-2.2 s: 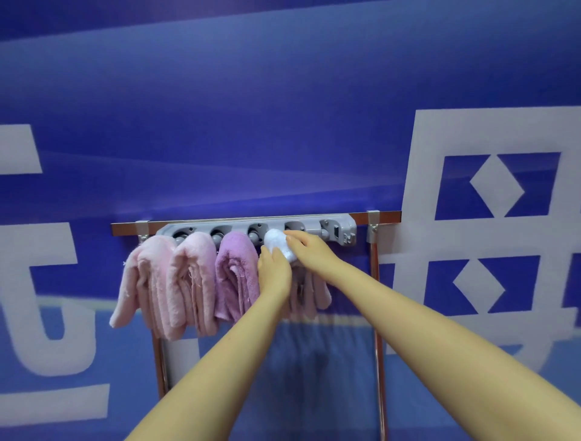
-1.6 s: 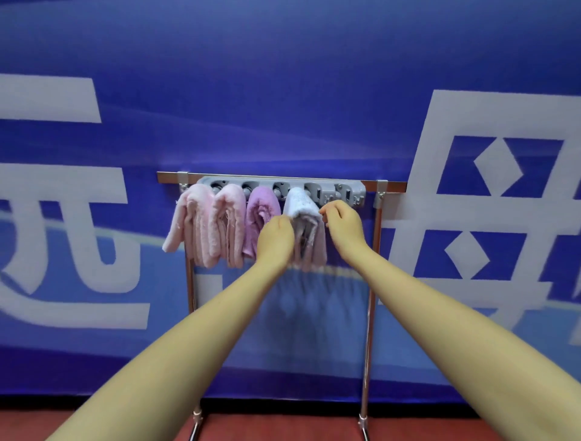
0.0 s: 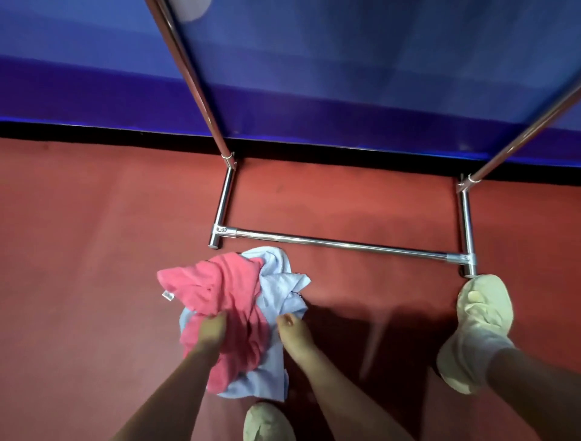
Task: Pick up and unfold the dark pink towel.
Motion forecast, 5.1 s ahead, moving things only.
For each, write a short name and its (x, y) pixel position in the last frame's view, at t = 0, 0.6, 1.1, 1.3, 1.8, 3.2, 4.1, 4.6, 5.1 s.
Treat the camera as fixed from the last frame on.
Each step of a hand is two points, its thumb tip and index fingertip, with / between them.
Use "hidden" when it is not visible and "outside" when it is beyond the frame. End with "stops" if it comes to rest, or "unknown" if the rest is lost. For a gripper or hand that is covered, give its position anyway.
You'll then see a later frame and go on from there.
dark pink towel: (227, 309) (288, 340) outside outside hidden outside outside outside outside
left hand: (225, 313)/(235, 317) (297, 261)/(323, 268) outside outside (440, 432)/outside unknown
right hand: (277, 316)/(272, 322) (332, 245)/(315, 237) outside unknown

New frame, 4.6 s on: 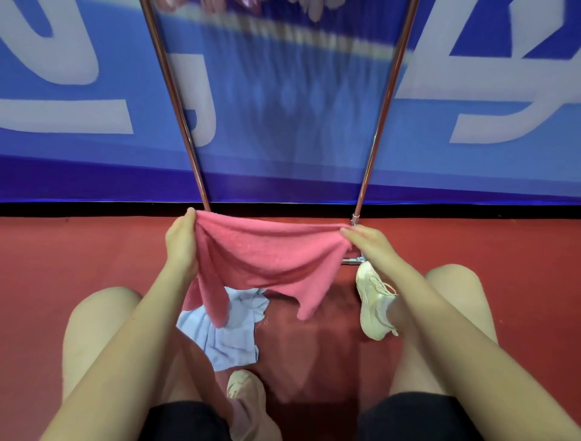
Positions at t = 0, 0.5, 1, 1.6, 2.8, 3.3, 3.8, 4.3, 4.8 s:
dark pink towel: (265, 256) (317, 289) (300, 271) (295, 278) (303, 277) (297, 290) (291, 292) (311, 280) (306, 276)
left hand: (194, 209)/(201, 215) (309, 227)/(316, 232) (285, 243)/(266, 251) (238, 278)/(225, 285) (218, 260)/(218, 268) (229, 236)/(235, 243) (266, 227)/(274, 228) (294, 226)/(307, 234) (296, 229)/(306, 233)
right hand: (337, 231)/(337, 241) (317, 235)/(312, 236) (330, 223)/(333, 233) (368, 224)/(366, 228) (398, 232)/(395, 235) (373, 238)/(359, 245) (341, 243)/(324, 246) (314, 234)/(307, 231) (313, 224)/(317, 240)

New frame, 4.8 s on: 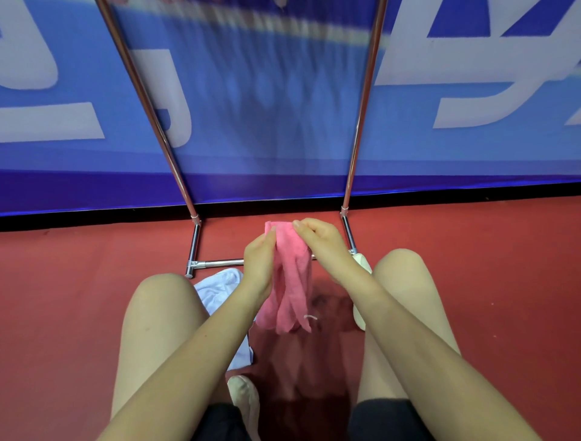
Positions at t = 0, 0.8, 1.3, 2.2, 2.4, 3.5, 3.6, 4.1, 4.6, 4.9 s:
dark pink towel: (290, 277) (314, 276) (311, 274) (275, 281) (271, 279) (278, 267) (282, 266) (305, 272) (301, 276) (302, 280)
left hand: (277, 229)/(288, 232) (303, 217)/(315, 229) (299, 213)/(313, 221) (229, 193)/(247, 201) (217, 194)/(230, 208) (195, 211)/(211, 217) (214, 210)/(227, 220) (291, 217)/(307, 229) (288, 223)/(304, 228) (274, 224)/(302, 226)
right hand: (293, 223)/(298, 240) (310, 216)/(317, 222) (309, 218)/(313, 222) (307, 289)/(320, 293) (333, 290)/(343, 286) (343, 233)/(342, 231) (338, 230)/(337, 227) (310, 224)/(303, 221) (292, 218)/(288, 221) (285, 219)/(288, 230)

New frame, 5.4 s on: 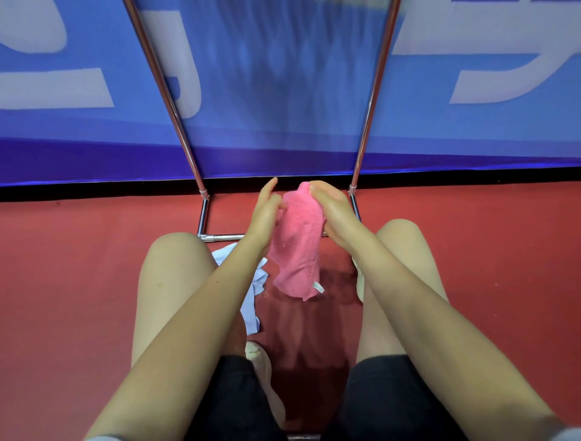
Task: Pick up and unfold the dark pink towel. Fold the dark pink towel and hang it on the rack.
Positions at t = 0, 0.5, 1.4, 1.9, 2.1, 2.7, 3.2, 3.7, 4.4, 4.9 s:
dark pink towel: (299, 238) (317, 246) (306, 236) (305, 231) (299, 227) (287, 232) (313, 226) (309, 223) (288, 177) (319, 2)
left hand: (284, 204)/(284, 181) (299, 243)/(291, 246) (270, 186)/(271, 188) (291, 192)/(297, 188) (284, 187)/(294, 182) (272, 179)/(286, 176) (306, 180)/(312, 194) (309, 184)/(318, 190) (238, 112)/(242, 106) outside
right hand: (310, 189)/(301, 188) (320, 199)/(315, 189) (344, 191)/(338, 193) (319, 194)/(328, 201) (307, 187)/(303, 189) (289, 195)/(291, 184) (311, 176)/(311, 173) (318, 172)/(316, 169) (303, 176)/(300, 167) outside

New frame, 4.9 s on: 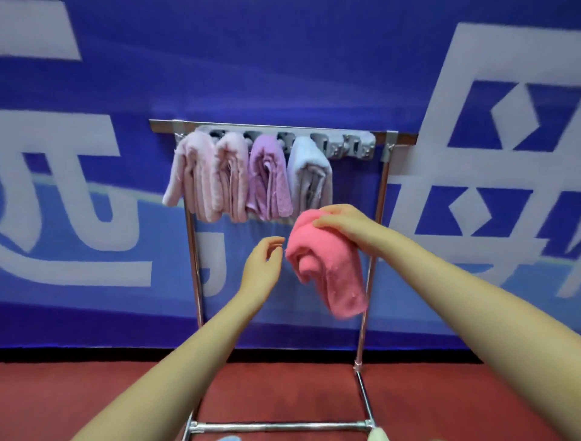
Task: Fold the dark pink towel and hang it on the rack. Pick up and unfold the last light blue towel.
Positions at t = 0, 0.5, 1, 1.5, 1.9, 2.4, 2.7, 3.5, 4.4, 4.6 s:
dark pink towel: (325, 258) (378, 191) (354, 170) (352, 187) (341, 184) (344, 198) stops
light blue towel: (230, 438) (230, 438) (230, 438) (230, 438) (230, 438) (230, 438) (230, 438) outside (274, 406) outside
left hand: (277, 251)/(284, 242) (342, 182)/(350, 186) (332, 155)/(330, 152) (334, 149)/(338, 168) (327, 171)/(343, 186) (296, 238)/(306, 251) (253, 367)/(262, 383) outside (247, 358)/(255, 362) (258, 378)/(268, 381)
right hand: (315, 225)/(310, 227) (347, 153)/(351, 160) (327, 139)/(320, 138) (345, 139)/(335, 142) (353, 149)/(346, 146) (335, 231)/(334, 240) (297, 370)/(294, 380) outside (308, 363)/(316, 380) (317, 378)/(323, 398)

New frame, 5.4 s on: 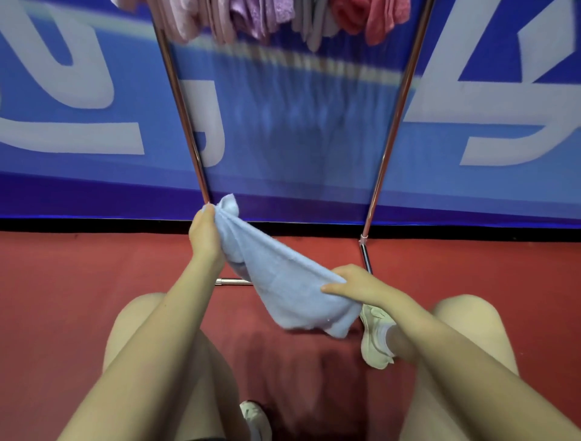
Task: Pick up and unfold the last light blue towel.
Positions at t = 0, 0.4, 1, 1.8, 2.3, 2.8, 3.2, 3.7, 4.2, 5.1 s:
light blue towel: (283, 280) (256, 344) (259, 352) (307, 296) (317, 288) (315, 308) (325, 292) (324, 296) (313, 273) (302, 273)
left hand: (215, 207)/(221, 210) (179, 225)/(192, 232) (169, 241)/(171, 253) (276, 220)/(286, 225) (275, 251)/(255, 257) (249, 250)/(246, 254) (256, 251)/(260, 255) (276, 229)/(275, 234) (284, 229)/(291, 235) (295, 231)/(299, 244)
right hand: (321, 288)/(337, 291) (353, 295)/(370, 301) (376, 266)/(376, 278) (285, 253)/(289, 261) (328, 220)/(333, 233) (353, 224)/(353, 234) (360, 238)/(356, 236) (351, 246)/(334, 244) (295, 240)/(287, 235) (301, 232)/(303, 235)

